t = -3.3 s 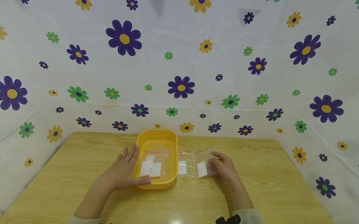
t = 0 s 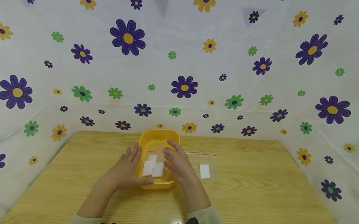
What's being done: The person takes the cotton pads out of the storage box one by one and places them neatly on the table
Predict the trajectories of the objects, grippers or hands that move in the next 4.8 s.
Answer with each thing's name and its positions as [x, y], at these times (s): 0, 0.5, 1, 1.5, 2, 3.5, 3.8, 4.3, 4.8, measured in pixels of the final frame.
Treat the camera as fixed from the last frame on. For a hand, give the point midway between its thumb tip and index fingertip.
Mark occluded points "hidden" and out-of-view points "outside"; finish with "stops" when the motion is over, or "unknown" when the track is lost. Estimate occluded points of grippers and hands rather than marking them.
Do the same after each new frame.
clear zip bag with white cotton pad: [153, 164] [153, 164] [152, 163] [151, 163] [152, 160] [168, 150] [170, 152] [178, 156] [191, 157]
right hand: [160, 142] [158, 145] [158, 146] [154, 147] [149, 151] [168, 143] [170, 145] [178, 147] [192, 150]

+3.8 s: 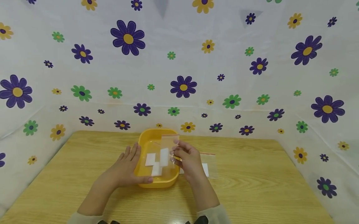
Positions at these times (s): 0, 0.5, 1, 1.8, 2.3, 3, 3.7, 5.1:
clear zip bag with white cotton pad: [169, 151] [177, 155] [190, 155] [214, 150] [220, 151] [224, 152] [224, 154] [227, 163]
right hand: [169, 144] [177, 146] [191, 149] [211, 143] [217, 143] [221, 143] [221, 145] [224, 151]

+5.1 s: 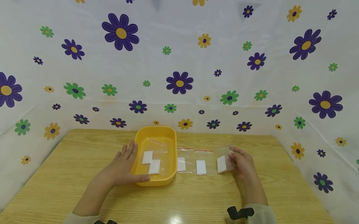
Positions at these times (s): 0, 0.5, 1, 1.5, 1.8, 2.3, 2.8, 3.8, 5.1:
right hand: [222, 148] [222, 151] [224, 152] [224, 153] [225, 153] [220, 150] [198, 142] [158, 134] [160, 142]

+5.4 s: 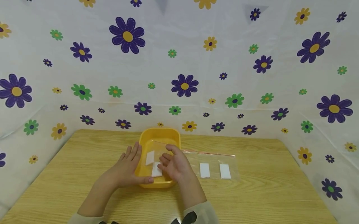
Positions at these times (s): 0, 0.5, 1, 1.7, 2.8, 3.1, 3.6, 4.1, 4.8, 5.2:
clear zip bag with white cotton pad: [155, 154] [153, 154] [153, 153] [156, 151] [174, 153] [187, 152] [204, 156] [215, 155] [229, 155] [236, 154]
right hand: [163, 145] [155, 145] [152, 145] [157, 142] [175, 142] [187, 142] [204, 146] [213, 146] [225, 146] [233, 144]

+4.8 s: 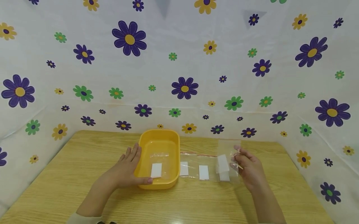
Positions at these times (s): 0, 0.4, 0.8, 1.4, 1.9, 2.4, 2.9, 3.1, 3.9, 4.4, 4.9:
clear zip bag with white cotton pad: [228, 157] [236, 156] [240, 156] [250, 158] [252, 163] [252, 168] [250, 171] stops
right hand: [224, 148] [232, 146] [237, 146] [246, 147] [249, 150] [247, 155] [245, 158] [248, 160] [250, 162] [249, 160] [238, 147]

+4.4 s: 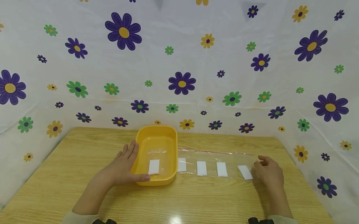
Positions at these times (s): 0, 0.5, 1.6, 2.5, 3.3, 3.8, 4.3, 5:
clear zip bag with white cotton pad: [156, 162] [156, 162] [156, 162] [156, 162] [156, 162] [149, 162] [147, 162] [159, 151]
right hand: [247, 156] [236, 143] [184, 141] [167, 139] [156, 141] [154, 144] [147, 150] [156, 144]

